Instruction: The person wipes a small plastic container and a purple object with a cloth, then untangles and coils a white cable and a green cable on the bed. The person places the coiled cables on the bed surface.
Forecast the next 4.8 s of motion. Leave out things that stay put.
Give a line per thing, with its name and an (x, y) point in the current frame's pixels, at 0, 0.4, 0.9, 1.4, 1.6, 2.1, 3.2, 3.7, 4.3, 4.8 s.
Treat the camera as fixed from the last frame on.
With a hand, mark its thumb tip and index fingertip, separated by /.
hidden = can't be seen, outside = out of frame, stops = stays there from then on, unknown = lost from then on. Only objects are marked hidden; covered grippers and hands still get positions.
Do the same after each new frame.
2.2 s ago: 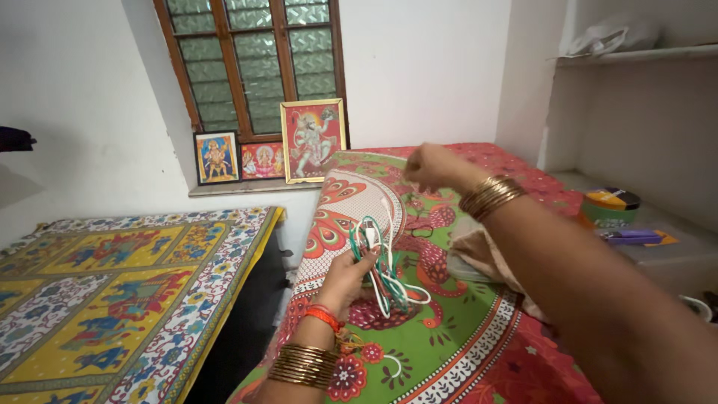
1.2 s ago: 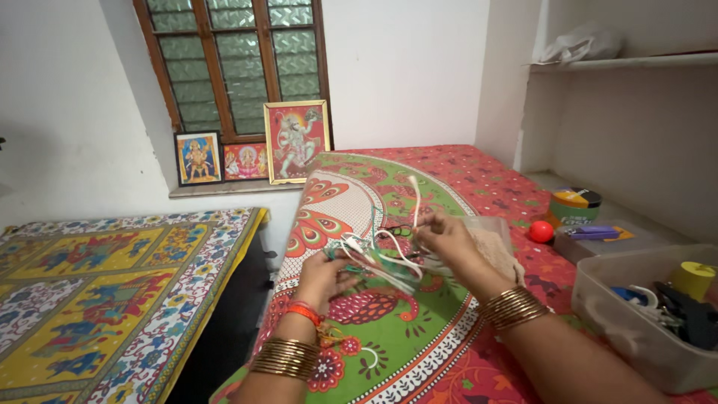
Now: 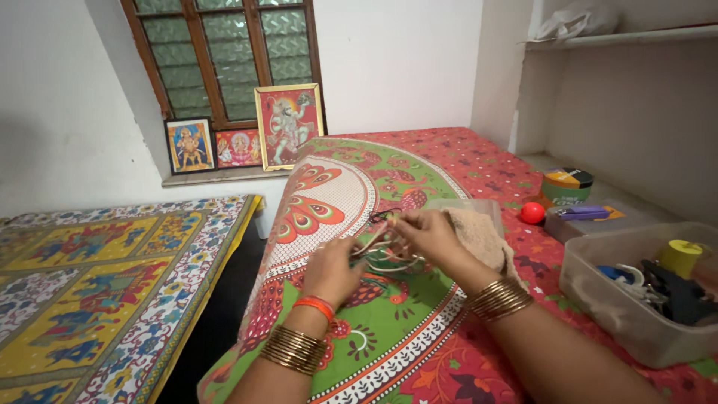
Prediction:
white cable: (384, 249) (363, 255) (370, 219) (388, 228) (364, 245) (331, 232) (352, 239) (365, 241) (403, 170) (387, 203)
green cable: (387, 258) (359, 266) (336, 238) (339, 247) (359, 257) (338, 260) (380, 272) (384, 274) (368, 278) (367, 270)
left hand: (364, 264)/(357, 251) (316, 236)/(312, 231) (284, 232)/(287, 226) (280, 226)/(291, 226) (297, 220)/(313, 219) (315, 218)/(330, 223) (366, 254)/(346, 267) (368, 280)/(348, 280) (341, 259)/(329, 246) (363, 228)/(378, 235)
right hand: (394, 220)/(390, 230) (401, 268)/(399, 263) (431, 202)/(429, 201) (475, 181)/(475, 173) (451, 210)/(446, 197) (340, 245)/(345, 237) (348, 208)/(354, 215) (364, 201)/(368, 201) (462, 122)/(461, 122) (426, 158)/(407, 171)

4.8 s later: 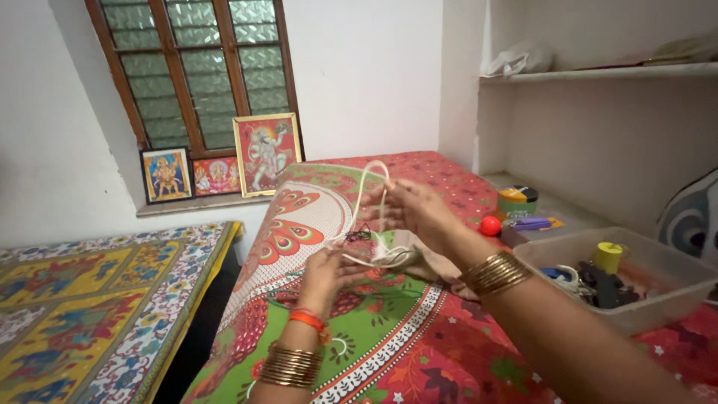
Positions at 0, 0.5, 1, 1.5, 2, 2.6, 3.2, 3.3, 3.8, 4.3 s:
white cable: (359, 224) (321, 241) (305, 256) (340, 267) (333, 260) (332, 269) (324, 290) (327, 289) (355, 273) (312, 285)
green cable: (348, 287) (348, 287) (334, 286) (352, 307) (350, 291) (359, 293) (319, 286) (323, 286) (372, 273) (415, 264)
left hand: (339, 247)/(353, 253) (274, 251)/(291, 257) (264, 256)/(277, 258) (291, 249)/(312, 261) (291, 250)/(310, 259) (290, 273)/(304, 272) (381, 298)/(367, 298) (378, 289)/(373, 289) (343, 273)/(355, 270) (246, 275)/(259, 270)
right hand: (390, 184)/(375, 196) (386, 274)/(384, 269) (395, 272)/(391, 267) (359, 302)/(367, 311) (367, 305)/(369, 314) (379, 270)/(384, 297) (371, 279)/(375, 302) (373, 276)/(375, 302) (386, 255)/(383, 276) (438, 228)/(429, 244)

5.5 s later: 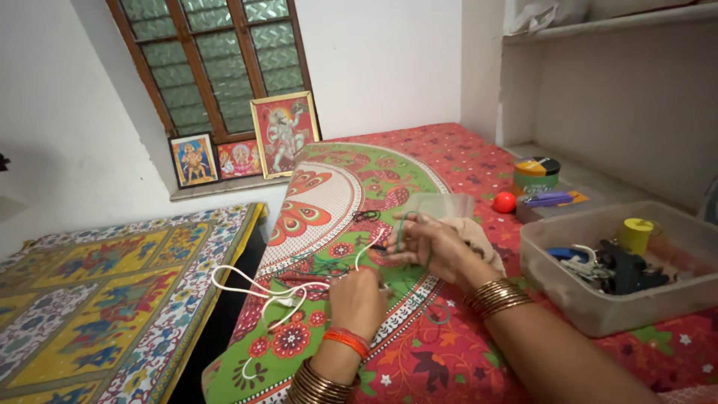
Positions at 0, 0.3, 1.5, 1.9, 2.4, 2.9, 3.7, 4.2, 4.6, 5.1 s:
white cable: (286, 294) (283, 295) (282, 290) (293, 289) (286, 290) (267, 289) (264, 298) (268, 299) (265, 298) (262, 301)
green cable: (398, 256) (393, 256) (389, 263) (396, 265) (396, 269) (391, 276) (387, 272) (391, 278) (387, 293) (387, 293)
beige cloth: (471, 238) (471, 238) (471, 238) (471, 238) (471, 238) (471, 238) (471, 238) (471, 238) (471, 238) (444, 243)
left hand: (391, 291)/(378, 293) (391, 293)/(388, 292) (319, 315)/(326, 311) (324, 329)/(333, 317) (325, 321)/(328, 311) (345, 266)/(330, 253) (376, 255)/(375, 246) (379, 257)/(377, 254) stops
right hand: (409, 225)/(396, 222) (398, 233)/(392, 233) (394, 238)/(387, 240) (399, 227)/(385, 224) (401, 230)/(385, 220) (399, 228)/(386, 216) (406, 226)/(399, 226) (397, 242)/(393, 241) (394, 243)/(391, 245) (437, 238)/(447, 233)

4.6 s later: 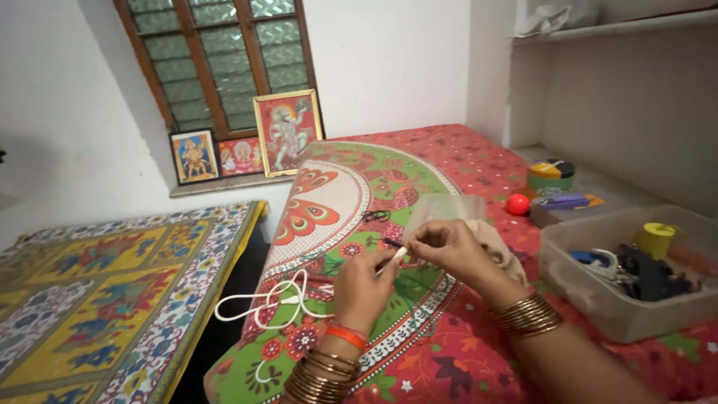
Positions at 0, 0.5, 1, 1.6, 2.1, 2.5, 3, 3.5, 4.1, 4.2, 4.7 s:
white cable: (283, 299) (281, 301) (285, 301) (283, 298) (282, 302) (273, 309) (360, 204) outside (383, 323) (351, 326) (369, 305)
beige cloth: (494, 245) (464, 246) (393, 257) (422, 244) (415, 245) (483, 196) (384, 263) (408, 358) outside outside outside
left hand: (397, 261)/(395, 254) (396, 257)/(395, 257) (390, 263)/(387, 260) (394, 257)/(396, 254) (390, 258)/(394, 247) (333, 213)/(340, 212) (366, 200)/(369, 195) (350, 202)/(356, 204) (280, 215)/(281, 211) (230, 214)/(234, 212) (384, 295)/(418, 282)
right hand: (414, 244)/(411, 247) (456, 241)/(465, 236) (394, 262)/(388, 246) (428, 227)/(417, 224) (422, 225)/(409, 224) (503, 164)/(492, 146) (380, 247)/(368, 211) (393, 287)/(374, 297) outside outside (460, 317)/(442, 346)

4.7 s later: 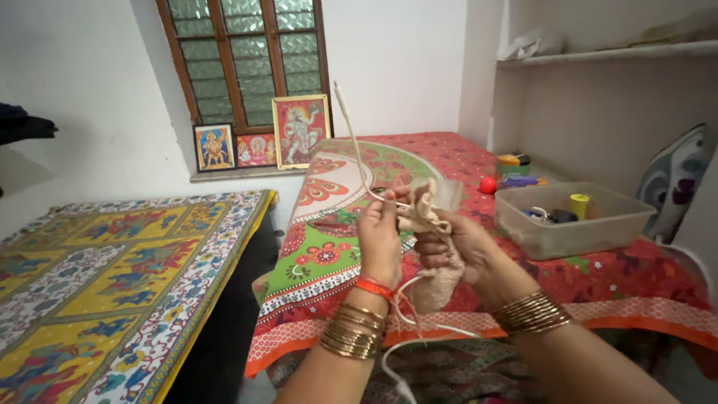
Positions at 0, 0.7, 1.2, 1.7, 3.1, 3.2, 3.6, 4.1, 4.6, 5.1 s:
white cable: (381, 200) (377, 225) (386, 202) (383, 215) (351, 207) (425, 203) (402, 194) (349, 252) (429, 216) (414, 208)
beige cloth: (432, 247) (432, 271) (423, 242) (425, 263) (471, 253) (470, 253) (491, 258) (478, 252) (471, 258) (483, 266)
left hand: (390, 192)/(408, 189) (326, 186)/(330, 181) (389, 207)/(405, 204) (336, 179)/(341, 176) (417, 213)/(428, 211) (401, 199)/(410, 195) (335, 176)/(343, 177) (444, 232)/(448, 223) (403, 214)/(411, 208) (385, 208)/(392, 198)
right hand: (430, 207)/(420, 220) (427, 249)/(409, 259) (423, 221)/(420, 237) (426, 245)/(404, 246) (470, 227)/(455, 242) (471, 228)/(453, 243) (491, 232)/(468, 244) (477, 229)/(473, 243) (473, 235)/(462, 243) (481, 248)/(468, 249)

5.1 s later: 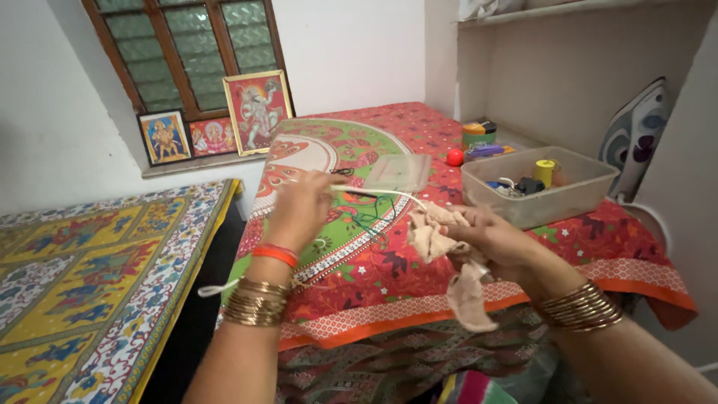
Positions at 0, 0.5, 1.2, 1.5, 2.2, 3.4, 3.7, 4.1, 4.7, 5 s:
white cable: (365, 191) (284, 253) (256, 278) (273, 281) (326, 162) (374, 143) (377, 148) stops
green cable: (365, 218) (365, 218) (365, 218) (365, 218) (365, 218) (365, 218) (370, 199) (370, 203) (374, 207) (360, 208)
beige cloth: (444, 245) (438, 214) (394, 227) (413, 211) (475, 149) (408, 191) (426, 182) (444, 189) (428, 186) (390, 185)
left hand: (338, 192)/(344, 180) (385, 214)/(388, 212) (369, 230)/(365, 231) (384, 238)/(383, 245) (220, 233)/(227, 233) (328, 185)/(336, 169) (346, 203)/(343, 200) (343, 216)/(343, 217) (349, 225)/(348, 227) (350, 235)/(344, 234)
right hand: (441, 226)/(428, 227) (447, 186)/(430, 185) (399, 197)/(394, 185) (418, 172)/(408, 175) (490, 104)/(481, 106) (416, 182)/(415, 159) (430, 171)/(432, 145) (459, 175)/(455, 161) (441, 171)/(437, 160) (380, 164)/(384, 164)

